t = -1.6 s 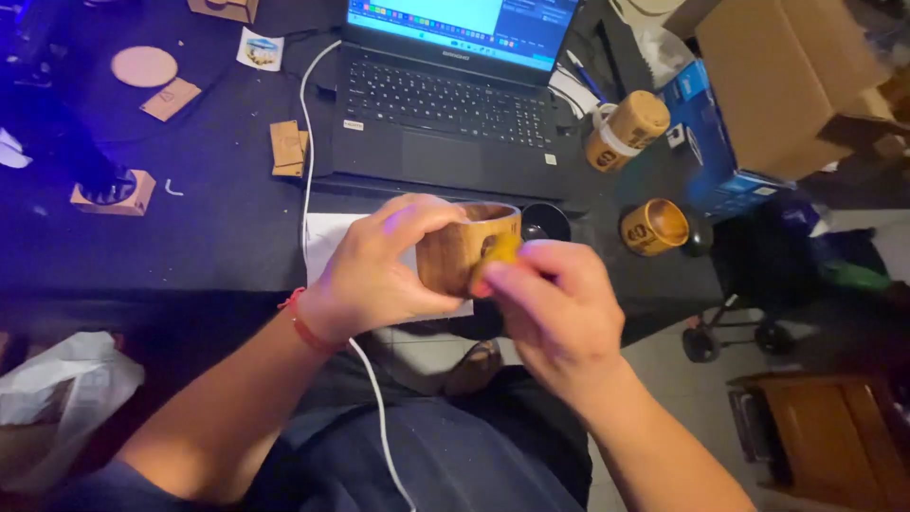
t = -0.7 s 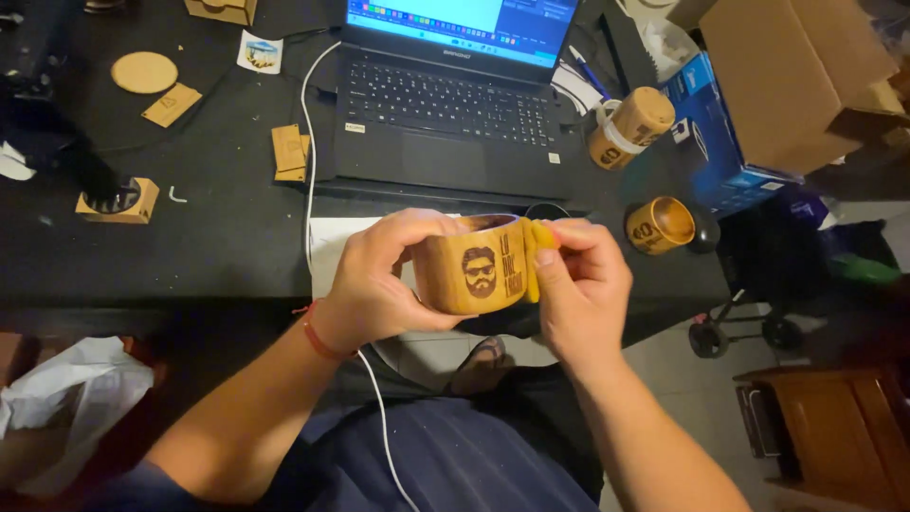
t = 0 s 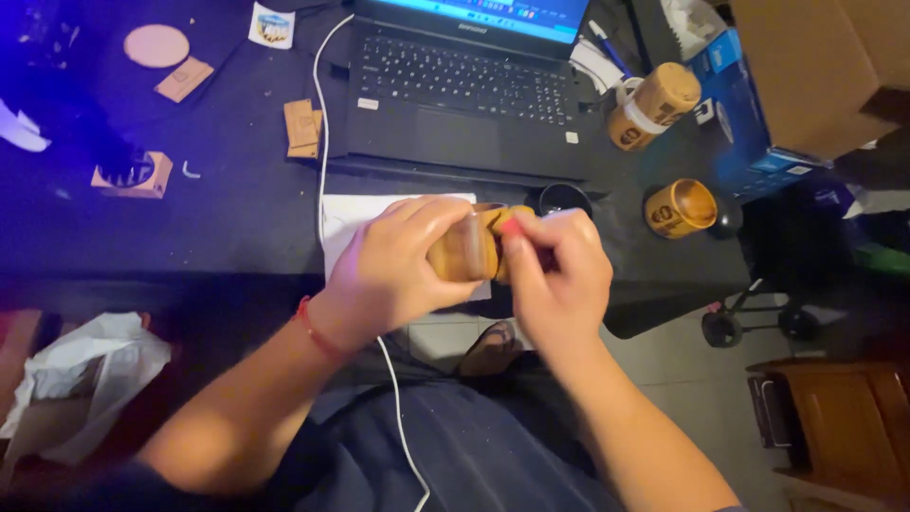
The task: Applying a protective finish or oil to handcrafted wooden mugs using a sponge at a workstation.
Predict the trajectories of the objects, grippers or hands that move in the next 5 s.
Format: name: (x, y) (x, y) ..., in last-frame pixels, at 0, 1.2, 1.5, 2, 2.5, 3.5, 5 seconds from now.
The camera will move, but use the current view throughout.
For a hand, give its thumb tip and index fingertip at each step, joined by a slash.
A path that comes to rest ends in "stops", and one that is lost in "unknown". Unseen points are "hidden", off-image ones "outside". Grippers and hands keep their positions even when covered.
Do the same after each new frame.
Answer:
glossy engraved wooden mug: (469, 245) (466, 241) (473, 235) (448, 243) (459, 231) (464, 239) (495, 257)
yellow sponge: (508, 235) (503, 215) (467, 241) (466, 228) (489, 205) (500, 216) (495, 208)
left hand: (474, 279)/(472, 214) (450, 275)/(457, 214) (450, 269)/(468, 215) (434, 264)/(438, 226) (445, 260)/(443, 207) (436, 265)/(446, 216) (510, 291)/(469, 186)
right hand: (510, 231)/(515, 218) (513, 212)/(513, 201) (481, 248)/(466, 242) (474, 222)/(475, 214) (499, 204)/(500, 197) (507, 215)/(504, 206) (526, 222)/(518, 216)

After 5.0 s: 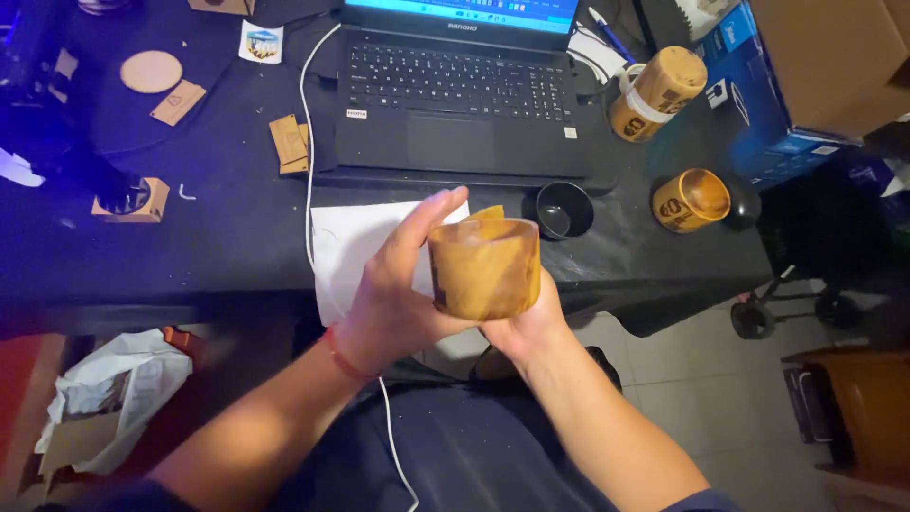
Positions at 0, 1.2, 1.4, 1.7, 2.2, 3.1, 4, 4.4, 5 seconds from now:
glossy engraved wooden mug: (485, 267) (510, 281) (499, 272) (506, 254) (496, 280) (465, 272) (492, 248) (498, 268) (524, 381)
yellow sponge: (488, 215) (528, 231) (563, 247) (462, 289) (555, 245) (502, 277) (536, 253) hidden hidden
left hand: (498, 304)/(446, 200) (503, 313)/(492, 222) (491, 295)/(483, 225) (472, 268)/(494, 237) (518, 332)/(474, 251) (457, 282)/(454, 245) (507, 312)/(472, 202) (520, 321)/(477, 232) (497, 366)/(505, 357)
right hand: (520, 227)/(511, 221) (545, 252)/(540, 240) (569, 260)/(559, 250) (487, 311)/(456, 312) (567, 247)/(557, 238) (512, 297)/(521, 281) (544, 251)/(533, 241) (508, 258)/(505, 253) (487, 299)/(467, 291)

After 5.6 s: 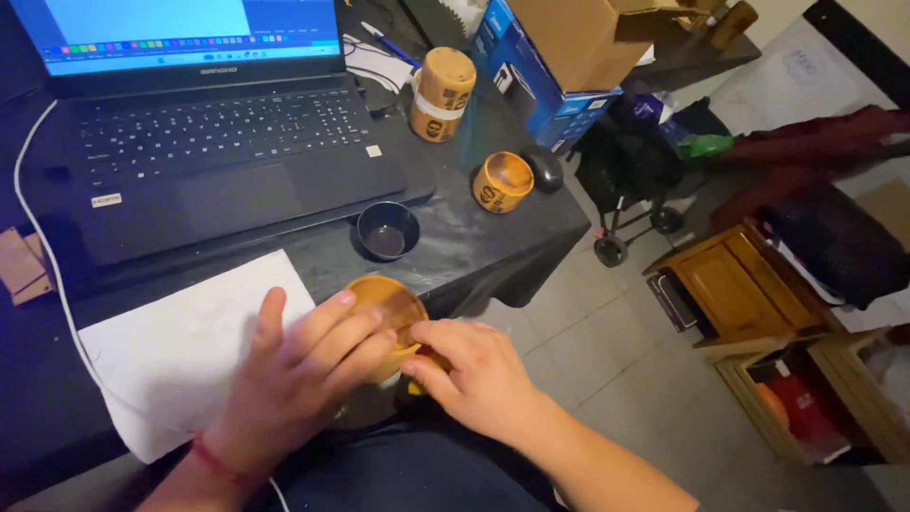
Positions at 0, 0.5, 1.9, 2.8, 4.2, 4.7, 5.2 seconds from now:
glossy engraved wooden mug: (381, 324) (533, 154) (517, 159) stops
yellow sponge: (418, 384) (546, 197) (469, 108) (337, 317) (293, 323) stops
pale wooden mug: (446, 78) (446, 78) (448, 71) (263, 270) (219, 276) (210, 283) (208, 283)
light golden wooden mug: (434, 119) (434, 119) (428, 106) (251, 299) (255, 317) stops
white masking tape strip: (437, 110) (437, 110) (426, 95) (239, 304) (221, 321) (236, 325) (228, 324)
left hand: (356, 360)/(386, 339) (276, 354)/(258, 290) (204, 389)/(186, 355) (212, 322)/(206, 328) (214, 337)/(178, 321) (200, 338)/(202, 334) (195, 338)/(189, 340)
right hand: (404, 362)/(409, 338) (542, 183)/(554, 170) (439, 104)/(448, 34) (297, 324)/(233, 227) (231, 335)/(204, 233) (233, 335)/(201, 243) (236, 340)/(202, 243)

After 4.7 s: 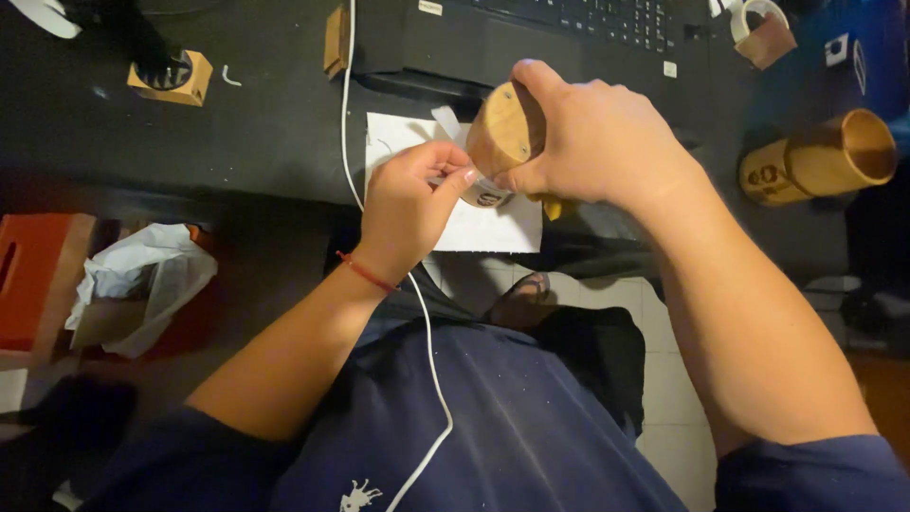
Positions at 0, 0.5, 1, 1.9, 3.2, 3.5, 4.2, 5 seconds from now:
yellow sponge: (552, 209) (552, 209) (548, 209) (538, 200) (565, 253) (536, 235) (623, 213) (654, 225)
pale wooden mug: (508, 128) (509, 128) (511, 130) (517, 116) (517, 115) (525, 113) (539, 130) (405, 67)
light golden wooden mug: (483, 186) (490, 188) (491, 189) (495, 178) (526, 161) stops
white masking tape strip: (481, 179) (478, 178) (477, 177) (484, 169) (550, 173) (535, 167) (617, 147) (630, 148)
white paper towel: (455, 192) (455, 192) (455, 192) (448, 171) (459, 166) stops
left hand: (469, 174)/(470, 171) (464, 172)/(458, 171) (473, 193)/(447, 160) (471, 197)/(468, 203) (482, 276)/(483, 267) (536, 184)/(537, 90) (494, 149)/(543, 131) (379, 32)/(411, 30)
right hand: (509, 187)/(521, 85) (507, 193)/(522, 86) (500, 190)/(526, 91) (489, 167)/(547, 95) (525, 198)/(553, 190) (541, 178)/(549, 205) (666, 160)/(657, 171) (689, 176)/(673, 194)

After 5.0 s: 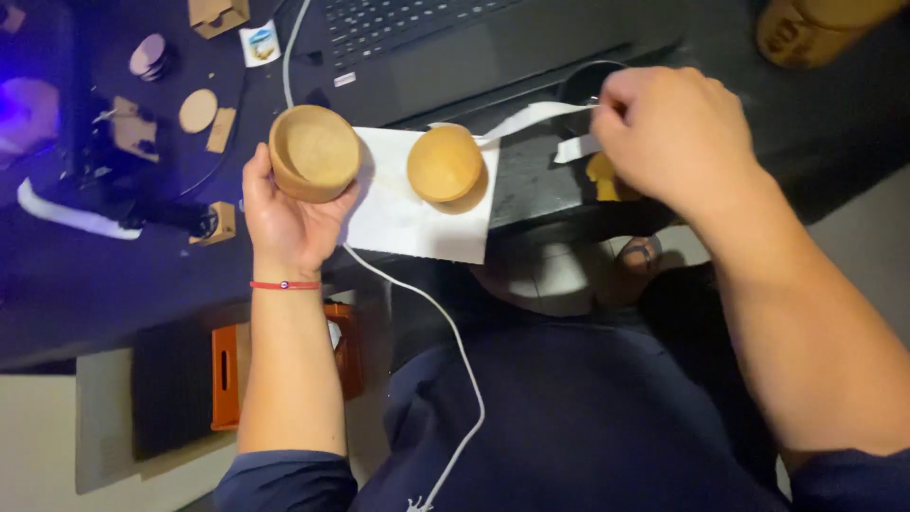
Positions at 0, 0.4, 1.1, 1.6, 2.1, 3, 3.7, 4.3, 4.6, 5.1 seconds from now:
yellow sponge: (606, 178) (605, 178) (564, 142) (573, 122) (583, 95) (557, 75) (495, 257) (630, 270) (643, 275) (641, 278)
pale wooden mug: (314, 152) (332, 186) (333, 199) stops
white masking tape strip: (537, 114) (533, 114) (521, 89) (531, 76) (551, 52) outside (318, 148) (93, 282) (85, 252) (57, 237)
white masking tape strip: (71, 218) (71, 218) (71, 218) (71, 218) (71, 218) (71, 218) (71, 218) (71, 218) (61, 221) (21, 225)
left hand: (265, 147)/(302, 125) (349, 203)/(299, 168) (365, 227)/(294, 182) (371, 236)/(311, 199) (404, 193)/(413, 199) (483, 32)/(463, 15) (311, 119)/(281, 106) (88, 288)/(54, 255) (85, 240)/(87, 222) outside
right hand: (615, 111)/(615, 134) (603, 116)/(606, 142) (574, 69)/(578, 101) (589, 42)/(586, 72) outside/(602, 28) outside (441, 198)/(429, 148) (604, 202)/(580, 171) (621, 207)/(596, 176) (616, 211)/(593, 178)

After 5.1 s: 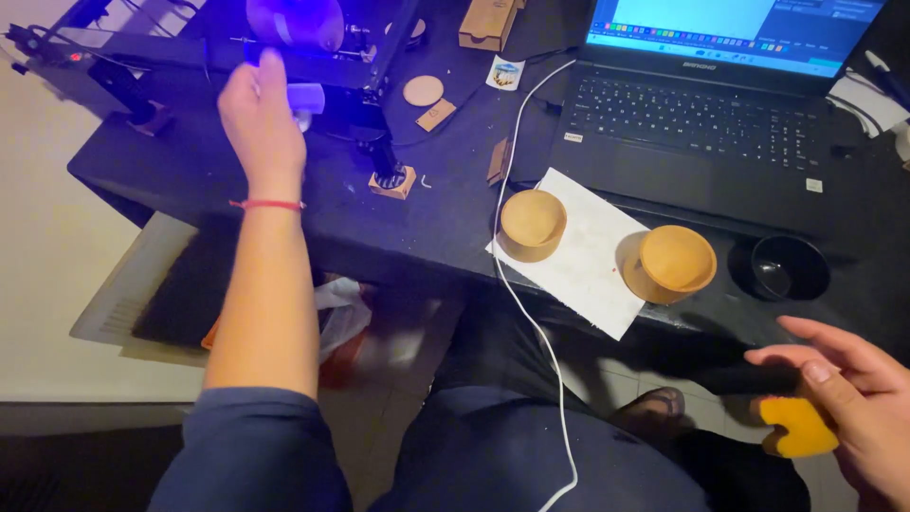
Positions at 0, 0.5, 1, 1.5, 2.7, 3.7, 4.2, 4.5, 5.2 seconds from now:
yellow sponge: (798, 425) (801, 430) (816, 438) (819, 436) (769, 304) (785, 307) (756, 302) (747, 300) (729, 305)
light golden wooden mug: (670, 265) (670, 265) (670, 265) (670, 265) (670, 265) (692, 263) (693, 296) (690, 297) (682, 291)
white masking tape strip: (300, 119) (389, 189) hidden hidden (489, 192) stops
white masking tape strip: (303, 98) (406, 214) hidden hidden (489, 192) stops
left hand: (268, 54)/(278, 98) (391, 198)/(396, 175) (480, 162)/(477, 201) (462, 162)/(469, 136) (655, 308)/(648, 209) (696, 321)/(683, 218) (680, 337)/(689, 240) (676, 341)/(690, 242) (678, 340)/(678, 236)
right hand: (805, 359)/(783, 321) (812, 364)/(792, 327) (829, 373)/(807, 341) (837, 373)/(812, 347) (782, 324)/(804, 293) (793, 323)/(828, 299) (750, 318)/(776, 284) (742, 321)/(762, 287) (724, 319)/(735, 285)

